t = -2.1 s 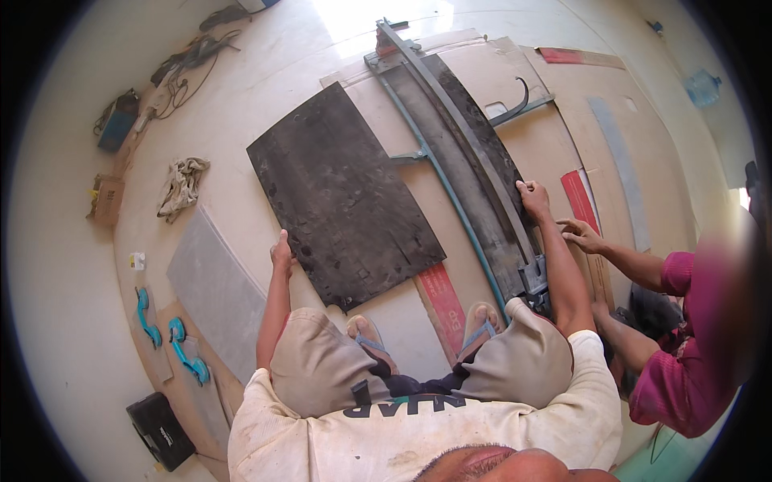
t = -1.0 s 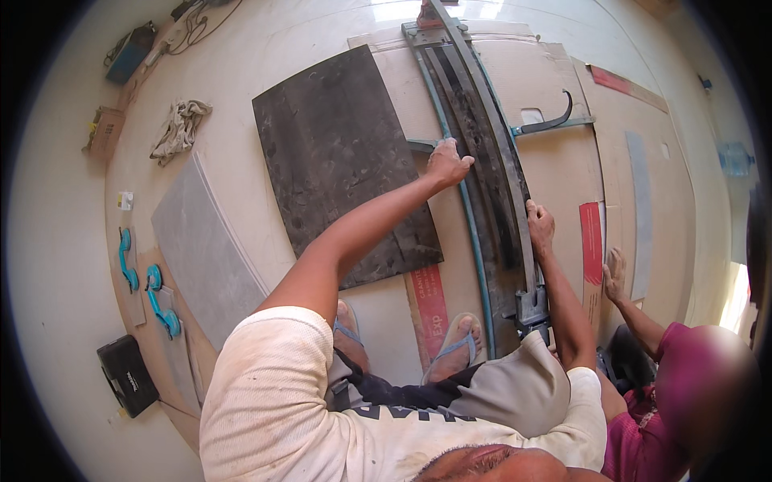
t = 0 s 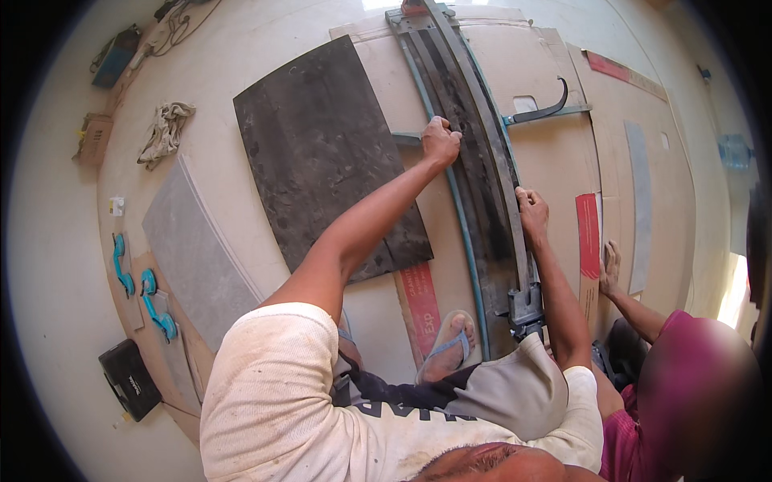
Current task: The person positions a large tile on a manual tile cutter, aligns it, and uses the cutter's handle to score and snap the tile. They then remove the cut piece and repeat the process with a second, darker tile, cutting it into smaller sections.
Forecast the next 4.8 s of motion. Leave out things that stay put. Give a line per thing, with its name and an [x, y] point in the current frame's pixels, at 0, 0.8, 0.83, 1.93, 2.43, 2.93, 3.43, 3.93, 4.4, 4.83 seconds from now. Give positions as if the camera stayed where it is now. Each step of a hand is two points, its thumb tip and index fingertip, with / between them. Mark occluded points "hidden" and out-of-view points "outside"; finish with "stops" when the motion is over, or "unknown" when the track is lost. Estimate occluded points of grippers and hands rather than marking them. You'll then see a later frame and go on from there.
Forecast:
narrow dark tile strip: [478, 145] [486, 156] [486, 156] [483, 155] [479, 150] [472, 138] [467, 121] stops
left hand: [459, 134]/[447, 125] [460, 130]/[448, 123] [460, 130]/[448, 123] [455, 129]/[445, 125] [453, 130]/[444, 124] [443, 93]/[428, 90] stops
right hand: [519, 189]/[519, 197] [519, 185]/[524, 187] [520, 183]/[524, 185] [519, 208]/[521, 210] [520, 209]/[520, 212] [502, 133]/[507, 124] [480, 92]/[483, 88] stops

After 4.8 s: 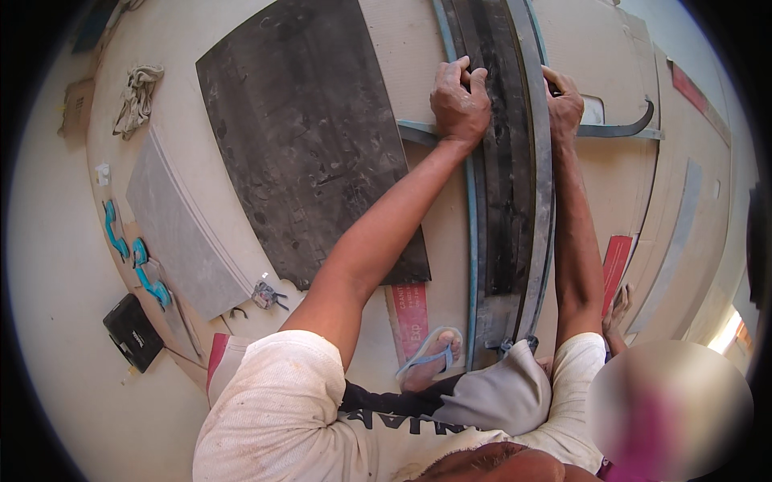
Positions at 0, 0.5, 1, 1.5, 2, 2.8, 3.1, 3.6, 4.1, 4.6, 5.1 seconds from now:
narrow dark tile strip: [509, 120] [517, 149] [512, 178] [513, 187] [508, 182] [505, 184] [508, 176] [510, 163] stops
tile cutter sliding handle with teal grip: [520, 345] [520, 345] [520, 345] [520, 345] [520, 345] [520, 345] [520, 345] [514, 349] [520, 347] [540, 328] [544, 324]
left hand: [482, 72]/[467, 62] [480, 64]/[463, 53] [479, 61]/[461, 50] [486, 65]/[467, 50] [480, 68]/[467, 52] [477, 66]/[461, 47] [472, 62]/[454, 41] [499, 198]/[494, 187] [486, 331]/[495, 320] [495, 292]/[493, 284] [504, 306]/[495, 295]
right hand: [537, 75]/[542, 69] [548, 76]/[552, 69] [574, 222]/[577, 210] [538, 279]/[540, 269] [534, 267]/[537, 262] [535, 268]/[538, 264] [543, 275]/[545, 266] [493, 428]/[500, 422] [494, 434]/[505, 431] [501, 436]/[514, 433] [500, 443]/[515, 436]

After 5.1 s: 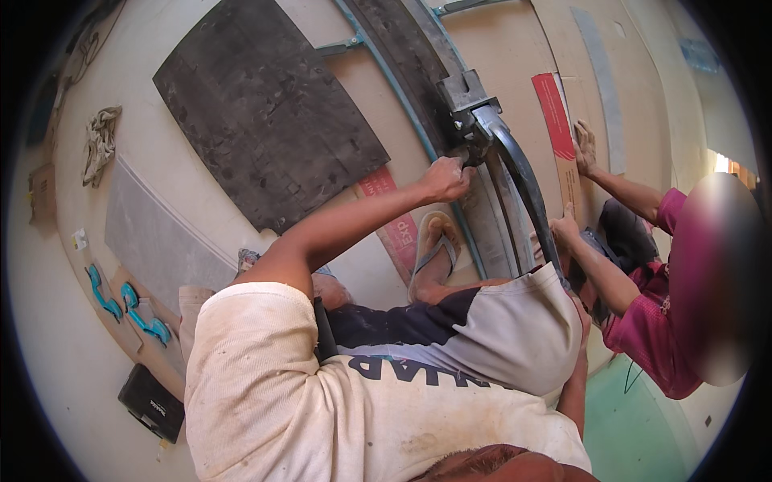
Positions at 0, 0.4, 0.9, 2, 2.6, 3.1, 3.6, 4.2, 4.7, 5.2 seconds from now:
tile cutter sliding handle with teal grip: [522, 181] [519, 179] [520, 184] outside outside outside outside outside [496, 91] [527, 223]
left hand: [472, 171]/[461, 171] [467, 169]/[457, 167] [471, 169]/[458, 172] outside outside outside outside outside [228, 53]/[222, 57] [225, 52]/[220, 55]
right hand: [552, 312]/[563, 299] [541, 311]/[551, 299] [536, 312]/[546, 301] [423, 18]/[439, 21] outside outside outside outside [559, 250]/[561, 242] [546, 347]/[557, 337]

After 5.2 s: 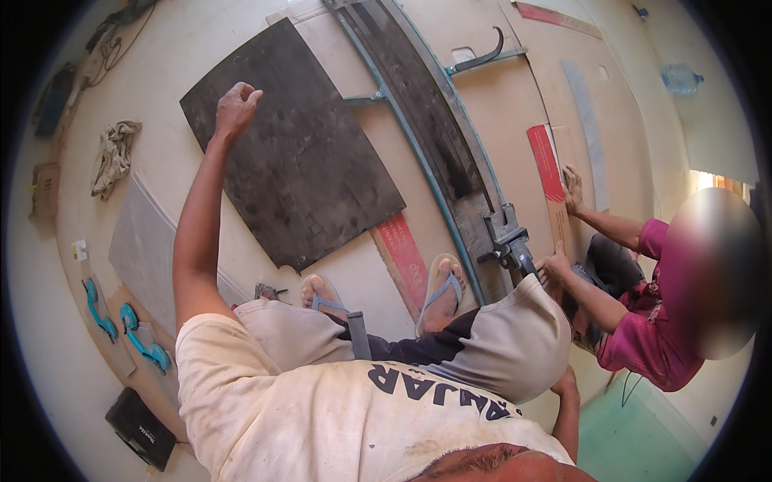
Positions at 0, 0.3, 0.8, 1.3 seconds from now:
tile cutter sliding handle with teal grip: [523, 261] [519, 255] [551, 322] [551, 322]
left hand: [259, 91]/[252, 93] [239, 99]/[233, 100] [280, 437]/[274, 437] outside
right hand: [546, 372]/[556, 363] [545, 361]/[552, 351] [568, 443]/[562, 443] [618, 379]/[608, 375]

